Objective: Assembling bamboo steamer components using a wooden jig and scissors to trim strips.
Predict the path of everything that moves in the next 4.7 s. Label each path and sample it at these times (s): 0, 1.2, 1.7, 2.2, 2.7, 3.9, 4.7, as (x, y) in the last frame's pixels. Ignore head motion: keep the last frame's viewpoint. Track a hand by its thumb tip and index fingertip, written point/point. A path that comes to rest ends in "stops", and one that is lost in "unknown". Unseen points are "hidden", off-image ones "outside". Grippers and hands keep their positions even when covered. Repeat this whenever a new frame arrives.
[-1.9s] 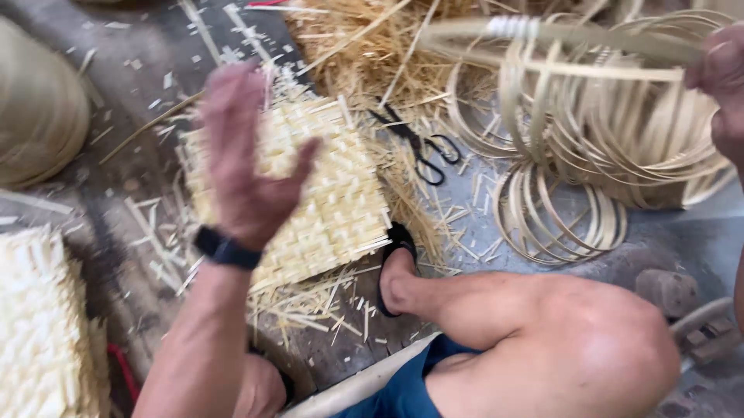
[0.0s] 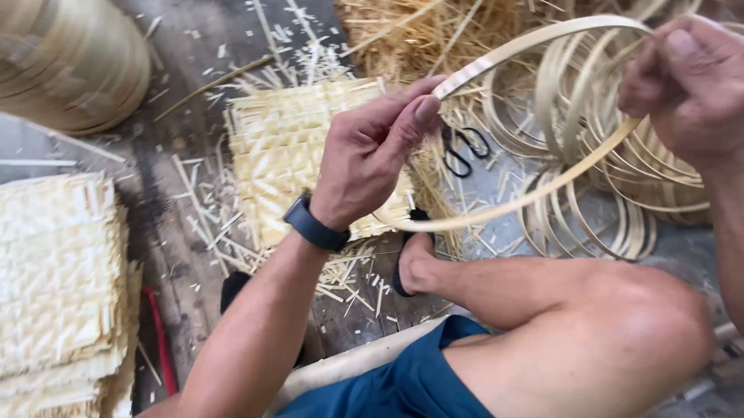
bamboo hoop: (511, 122) (325, 137) (340, 180) (311, 159) (317, 176) stops
left hand: (425, 123)/(418, 70) (215, 172)/(246, 174) (228, 167)/(246, 190) (202, 186)/(227, 183) (244, 197)/(237, 195) (245, 206)/(240, 208) (297, 113)/(293, 124)

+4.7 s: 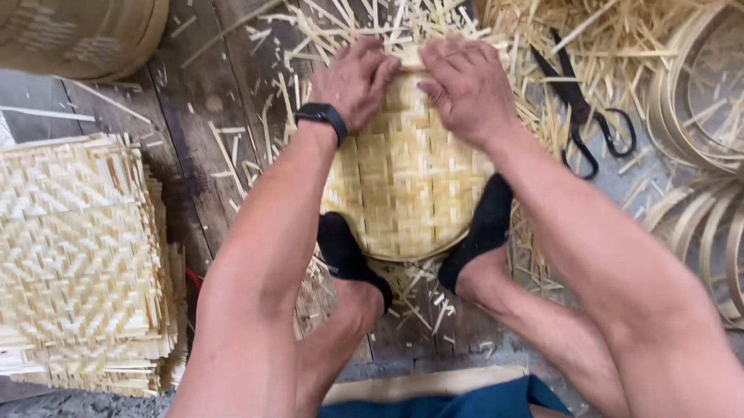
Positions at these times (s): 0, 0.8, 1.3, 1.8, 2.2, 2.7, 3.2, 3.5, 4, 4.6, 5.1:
bamboo hoop: (409, 163) (404, 169) (390, 160) (396, 163) (416, 148) (424, 205) (424, 205) (424, 205) (418, 202) (429, 200) (423, 203)
woven bamboo mat: (409, 160) (405, 167) (390, 155) (396, 159) (415, 155) (424, 205) (424, 205) (424, 205) (418, 202) (429, 200) (420, 206)
black scissors: (579, 110) (579, 110) (579, 110) (579, 110) (579, 110) (579, 110) (552, 150) (552, 207) (503, 160) (483, 136) (491, 140)
left hand: (398, 55)/(385, 62) (346, 75)/(338, 95) (272, 113)/(283, 124) (284, 156)/(300, 173) (249, 173)/(286, 154) (378, 162)/(322, 150) (454, 212)/(436, 154) (452, 211)/(438, 155) (451, 215)/(437, 157) (443, 236)/(454, 173) (415, 253)/(453, 198)
right hand: (416, 81)/(425, 52) (470, 78)/(465, 114) (536, 70)/(542, 82) (523, 169)/(520, 168) (588, 143)/(529, 142) (543, 157)/(551, 148) (543, 199)/(562, 178) (526, 232)/(547, 225) (515, 176)/(536, 181) (496, 159)/(531, 146) (506, 157)/(533, 143)

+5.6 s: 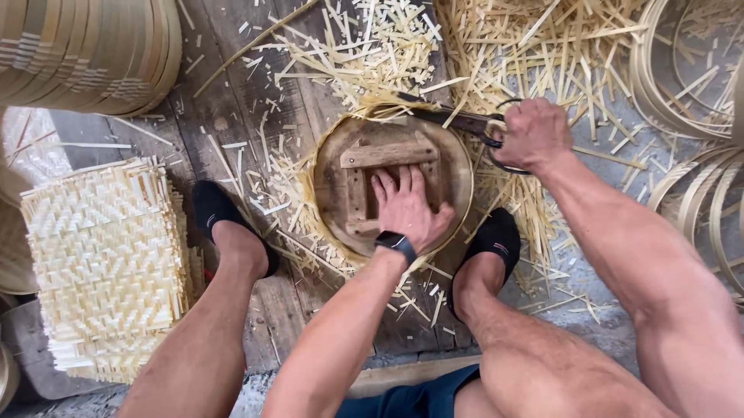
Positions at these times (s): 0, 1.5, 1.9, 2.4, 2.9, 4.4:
black scissors: (467, 122) (485, 121) (464, 122) (471, 127) (463, 128) (464, 130)
left hand: (445, 207)/(410, 162) (401, 244)/(406, 194) (432, 210)/(404, 155) (415, 237)/(425, 174) (414, 242)/(433, 180) (442, 205)/(398, 167)
right hand: (499, 140)/(521, 122) (509, 145)/(541, 139) (499, 141)/(516, 117) (506, 141)/(524, 134) (494, 153)/(516, 133) (500, 153)/(517, 127)

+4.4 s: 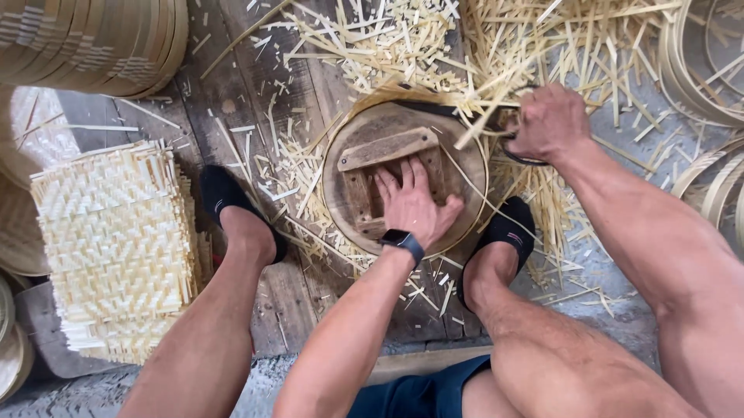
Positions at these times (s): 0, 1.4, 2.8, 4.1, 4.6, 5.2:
bamboo hoop: (406, 180) (410, 181) (415, 182) (411, 184) (418, 189) (406, 165)
round wooden jig: (406, 180) (407, 181) (407, 185) (405, 185) (413, 185) (406, 150)
black scissors: (479, 115) (476, 112) (502, 144) (586, 112) stops
left hand: (454, 195)/(408, 154) (438, 220)/(425, 163) (440, 228)/(430, 182) (357, 123)/(341, 135) (339, 179)/(330, 179) (372, 224)/(364, 227)
right hand: (516, 139)/(535, 112) (521, 110)/(534, 108) (539, 157)/(550, 160) (635, 59)/(625, 49) (489, 197)/(496, 188) (481, 185)/(489, 177)

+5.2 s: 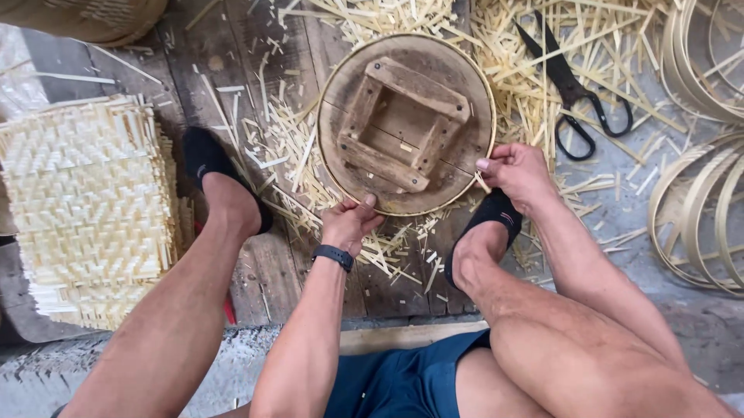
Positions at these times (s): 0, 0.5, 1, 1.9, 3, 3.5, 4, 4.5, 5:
bamboo hoop: (406, 124) (410, 132) (361, 62) (406, 106) outside outside hidden hidden hidden
woven bamboo mat: hidden hidden (366, 62) (406, 106) outside outside hidden hidden hidden
round wooden jig: (406, 124) (408, 127) (492, 123) hidden (390, 108) (390, 108) (390, 108) (390, 108) hidden
woven bamboo mat: (81, 192) (81, 192) (81, 192) (81, 192) (81, 192) (81, 192) (116, 198) (88, 190) (426, 125)
left hand: (368, 198)/(360, 201) (378, 192)/(362, 191) (312, 132)/(304, 109) (487, 127)/(455, 80) (171, 132)/(166, 139) unknown
right hand: (479, 163)/(487, 155) (454, 144)/(475, 106) (568, 90)/(507, 70) (478, 179)/(480, 185) (489, 166)/(497, 173) (492, 163)/(501, 170) (494, 163)/(499, 172) (487, 161)/(497, 167) (553, 118)/(510, 115)

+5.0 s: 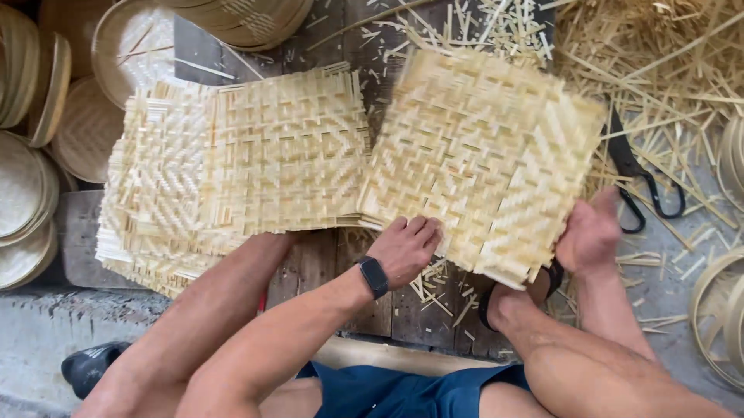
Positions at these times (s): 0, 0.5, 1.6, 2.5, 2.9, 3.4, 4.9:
woven bamboo mat: (482, 163) (471, 164) (476, 133) (438, 142) (454, 141) stops
woven bamboo mat: (285, 151) (270, 141) (265, 143) stops
bamboo hoop: hidden hidden hidden outside outside outside (514, 138)
left hand: (420, 251)/(439, 226) (295, 219)/(308, 186) (405, 165)/(400, 170) (373, 160)/(337, 139) (383, 109)/(339, 71) (690, 128)/(718, 61) (379, 111)/(385, 145)
right hand: (589, 184)/(551, 176) (530, 190)/(538, 186) (454, 196)/(457, 156) outside outside outside (714, 70)/(671, 122)

